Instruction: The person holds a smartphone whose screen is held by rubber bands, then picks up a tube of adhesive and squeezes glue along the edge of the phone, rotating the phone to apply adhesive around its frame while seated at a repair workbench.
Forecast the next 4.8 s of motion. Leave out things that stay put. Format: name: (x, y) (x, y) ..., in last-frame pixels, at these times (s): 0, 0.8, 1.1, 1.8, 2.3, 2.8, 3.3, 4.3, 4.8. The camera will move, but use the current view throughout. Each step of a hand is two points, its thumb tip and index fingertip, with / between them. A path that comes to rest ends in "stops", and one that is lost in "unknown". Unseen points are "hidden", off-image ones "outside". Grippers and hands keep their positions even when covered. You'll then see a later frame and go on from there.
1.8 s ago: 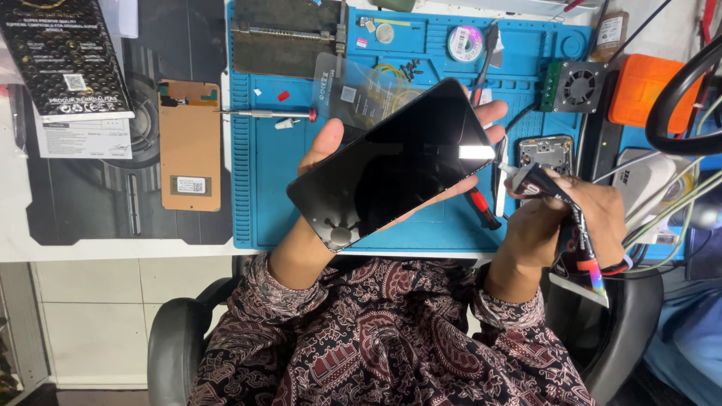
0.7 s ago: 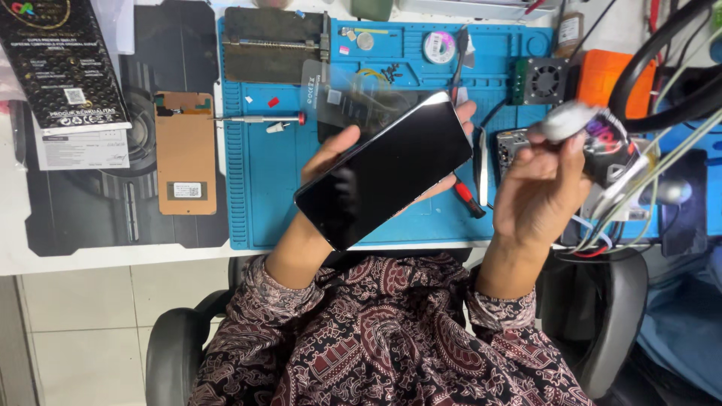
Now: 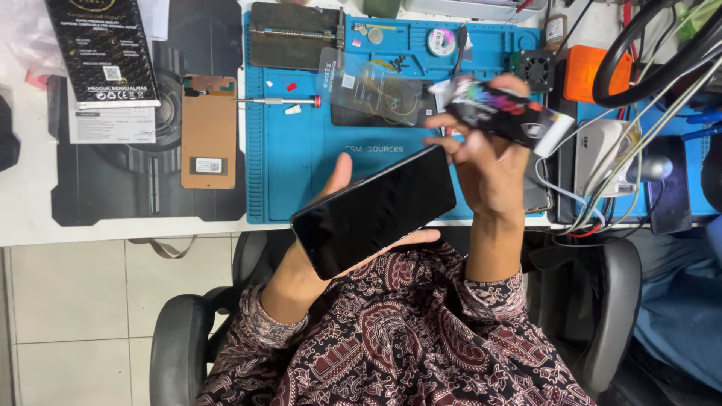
black smartphone: (375, 211) (394, 199) (411, 163) (393, 105) (419, 106) (418, 111) stops
black adhesive tube: (501, 114) (502, 138) (528, 152) (599, 178) (525, 262) (521, 259) (515, 264) stops
left hand: (340, 150)/(428, 165) (316, 149)/(411, 158) (285, 188)/(408, 160) (399, 134)/(398, 130) (428, 134)/(424, 134) (430, 140)/(425, 128) (432, 140)/(427, 134) stops
right hand: (468, 132)/(495, 78) (453, 176)/(496, 105) (490, 163)/(542, 120) (570, 163)/(630, 146) (501, 237)/(516, 220) (495, 220)/(503, 212) (492, 220)/(499, 217) (476, 237)/(497, 224) (476, 231)/(499, 219)

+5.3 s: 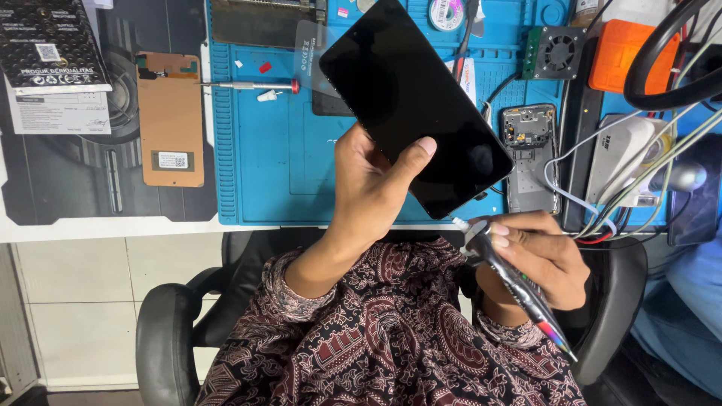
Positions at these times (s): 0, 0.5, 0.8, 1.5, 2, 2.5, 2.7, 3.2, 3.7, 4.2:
black smartphone: (415, 106) (417, 109) (418, 109) (418, 111) (415, 111) (406, 114) (380, 104) (230, 90) (157, 93) (290, 81)
black adhesive tube: (518, 284) (526, 281) (527, 281) (528, 281) (530, 279) (574, 259) (571, 207) (440, 120) (350, 82) (523, 153)
left hand: (429, 143)/(424, 137) (431, 145)/(423, 143) (431, 145)/(424, 142) (431, 146)/(422, 141) (427, 148)/(420, 141) (418, 149)/(413, 140) (394, 135)/(388, 126) (253, 113)/(251, 107) (182, 113)/(188, 105) (312, 112)/(315, 112)
right hand: (476, 242)/(502, 233) (489, 240)/(518, 231) (491, 243)/(515, 230) (494, 235)/(515, 229) (502, 224)/(521, 226) (536, 220)/(554, 216) (529, 184)/(559, 178) (478, 140)/(432, 102) (375, 77)/(334, 76) (523, 161)/(495, 119)

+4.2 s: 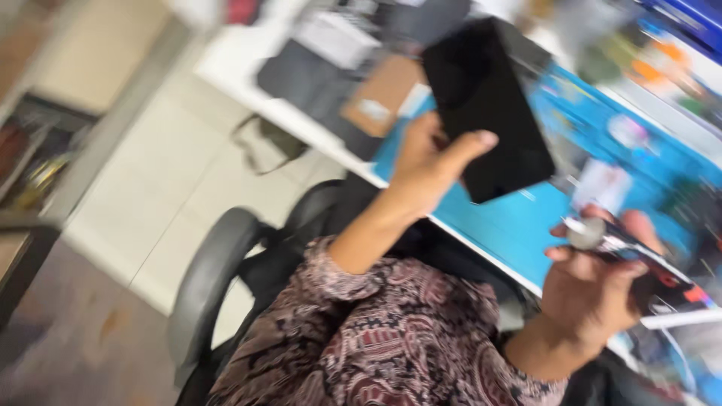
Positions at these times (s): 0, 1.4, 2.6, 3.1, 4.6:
black smartphone: (487, 109) (572, 172) (570, 174) (568, 175) (565, 177)
black adhesive tube: (641, 265) (610, 346) (603, 349) (620, 348) (618, 354)
left hand: (489, 138)/(485, 141) (565, 202)/(564, 191) (566, 204)/(559, 195) (561, 206)/(556, 196) (557, 208)/(550, 198)
right hand: (640, 269)/(625, 228) (605, 310)/(619, 310) (602, 326)/(617, 317) (623, 312)/(633, 313) (613, 328)/(633, 324)

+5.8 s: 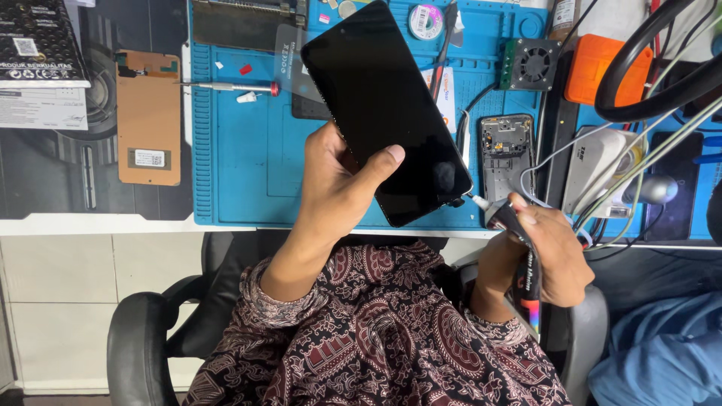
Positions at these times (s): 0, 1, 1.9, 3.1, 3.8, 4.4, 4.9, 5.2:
black smartphone: (386, 114) (385, 115) (403, 141) (348, 108) (304, 94) (316, 101) (309, 81) (322, 72)
black adhesive tube: (523, 255) (523, 258) (594, 247) (562, 250) (565, 242) (570, 226) (572, 221) (534, 221)
left hand: (399, 150)/(386, 142) (396, 151)/(383, 148) (382, 175)/(402, 136) (355, 143)/(350, 98) (318, 123)/(312, 97) (337, 133)/(326, 101) (332, 119)/(305, 64) (347, 127)/(319, 59)
right hand: (515, 219)/(525, 213) (516, 221)/(524, 214) (577, 248)/(578, 211) (524, 232)/(543, 210) (535, 219)/(547, 199) (545, 209)/(552, 192) (538, 204)/(551, 183) (484, 201)/(506, 182)

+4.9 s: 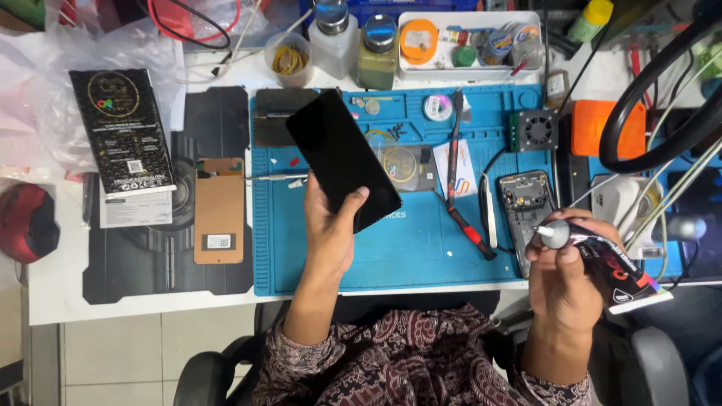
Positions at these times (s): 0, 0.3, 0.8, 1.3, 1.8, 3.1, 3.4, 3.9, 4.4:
black smartphone: (343, 161) (354, 154) (399, 170) (418, 177) (430, 174) (438, 183) (440, 185) (443, 189) (446, 193)
black adhesive tube: (607, 264) (568, 267) (541, 276) (538, 290) (526, 322) stops
left hand: (365, 190)/(338, 149) (380, 197)/(351, 144) (420, 227)/(381, 154) (424, 234)/(389, 150) (430, 232)/(397, 143) (430, 241)/(402, 151) (430, 245)/(403, 153) (430, 249)/(409, 158) (429, 253)/(407, 162)
right hand: (569, 250)/(578, 229) (515, 252)/(533, 233) (495, 253)/(511, 231) (493, 263)/(507, 245) (489, 294)/(494, 271) (487, 297)/(493, 271) (487, 303)/(494, 274) (499, 322)/(491, 279) (497, 327)/(486, 272)

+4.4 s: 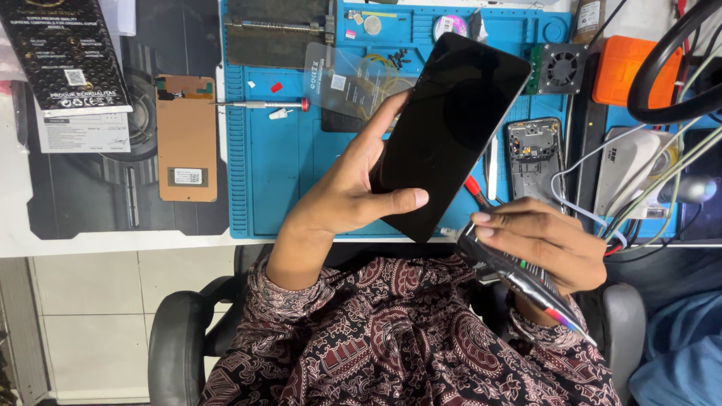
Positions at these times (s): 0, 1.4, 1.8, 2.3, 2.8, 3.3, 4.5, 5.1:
black smartphone: (449, 136) (454, 144) (456, 147) (457, 149) (458, 152) (457, 154) (458, 158) (459, 160)
black adhesive tube: (519, 280) (523, 287) (525, 281) (526, 285) (528, 288) (533, 282) (529, 287) (536, 283)
left hand: (424, 202)/(409, 98) (426, 211)/(414, 104) (426, 212)/(414, 105) (426, 214)/(414, 109) (423, 216)/(417, 108) (421, 217)/(414, 110) stops
right hand: (490, 282)/(485, 226) (534, 301)/(494, 233) (521, 283)/(493, 217) (522, 291)/(502, 230) (496, 265)/(494, 233) (499, 263)/(503, 220) (551, 299)/(518, 237) (512, 261)/(519, 224)

